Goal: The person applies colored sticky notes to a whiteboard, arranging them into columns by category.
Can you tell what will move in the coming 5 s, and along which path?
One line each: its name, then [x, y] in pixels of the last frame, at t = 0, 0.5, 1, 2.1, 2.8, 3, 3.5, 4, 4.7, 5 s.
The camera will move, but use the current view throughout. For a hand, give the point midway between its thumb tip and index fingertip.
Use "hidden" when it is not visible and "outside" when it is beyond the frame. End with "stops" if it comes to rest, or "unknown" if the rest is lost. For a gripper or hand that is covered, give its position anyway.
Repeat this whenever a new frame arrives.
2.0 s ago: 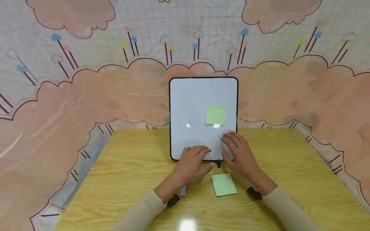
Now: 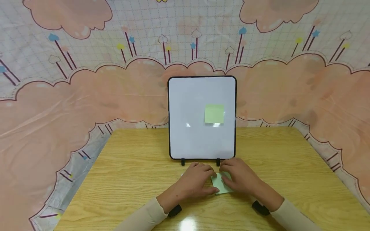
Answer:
left hand: [214, 183] [214, 185] [214, 186] [214, 184] [213, 182] [212, 182] [214, 180] [221, 187] [222, 200] [219, 199]
right hand: [217, 174] [217, 182] [217, 187] [217, 185] [218, 182] [220, 182] [221, 182] [217, 179] stops

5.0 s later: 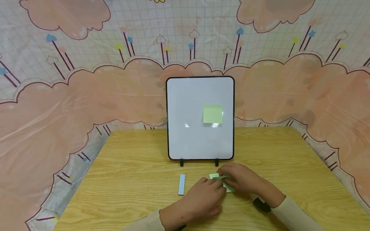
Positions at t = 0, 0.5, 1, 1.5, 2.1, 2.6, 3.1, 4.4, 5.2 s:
green square sticky note: [220, 177] [220, 177] [220, 176] [219, 174] [218, 172] [218, 171] [218, 169] [217, 161] [215, 153]
right hand: [217, 179] [216, 180] [215, 178] [217, 176] [217, 173] [217, 172] [217, 170] [217, 163] [216, 154]

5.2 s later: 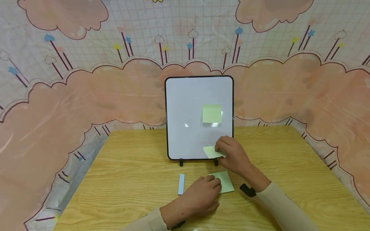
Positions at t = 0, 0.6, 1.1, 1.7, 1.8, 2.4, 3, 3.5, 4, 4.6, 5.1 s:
green square sticky note: [214, 152] [214, 147] [215, 144] [212, 139] [212, 138] [211, 135] [211, 133] [211, 133] [211, 133] [211, 135] [211, 137]
right hand: [215, 153] [216, 148] [214, 144] [211, 139] [210, 138] [210, 135] [210, 133] [210, 133] [210, 133] [208, 135] [207, 137]

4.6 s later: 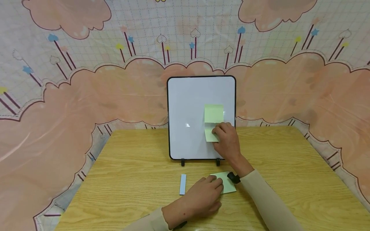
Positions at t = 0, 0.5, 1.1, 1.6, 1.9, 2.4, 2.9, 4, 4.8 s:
left hand: [217, 196] [217, 196] [216, 195] [215, 185] [212, 176] [209, 164] [210, 153] [210, 144] [211, 143]
right hand: [210, 135] [209, 137] [208, 140] [209, 142] [210, 143] [210, 144] [210, 144] [212, 144] [214, 145]

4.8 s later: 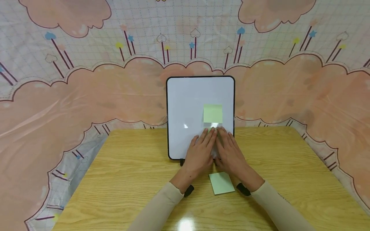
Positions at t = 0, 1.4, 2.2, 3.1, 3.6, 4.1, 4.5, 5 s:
left hand: [210, 144] [202, 143] [202, 146] [199, 154] [195, 161] [187, 166] [183, 168] [181, 169]

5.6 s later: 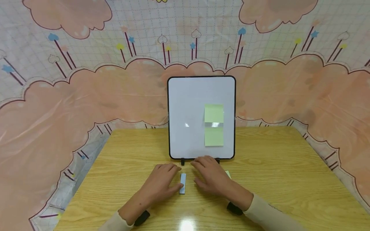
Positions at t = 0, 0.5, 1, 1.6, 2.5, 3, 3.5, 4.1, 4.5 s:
narrow blue sticky note: [183, 184] [183, 184] [183, 184] [183, 184] [183, 182] [184, 183] [184, 180] [184, 177] [184, 175]
left hand: [179, 177] [179, 185] stops
right hand: [189, 171] [186, 176] [184, 181] [183, 185] [181, 186] [180, 186] [179, 180] [182, 176] [181, 175]

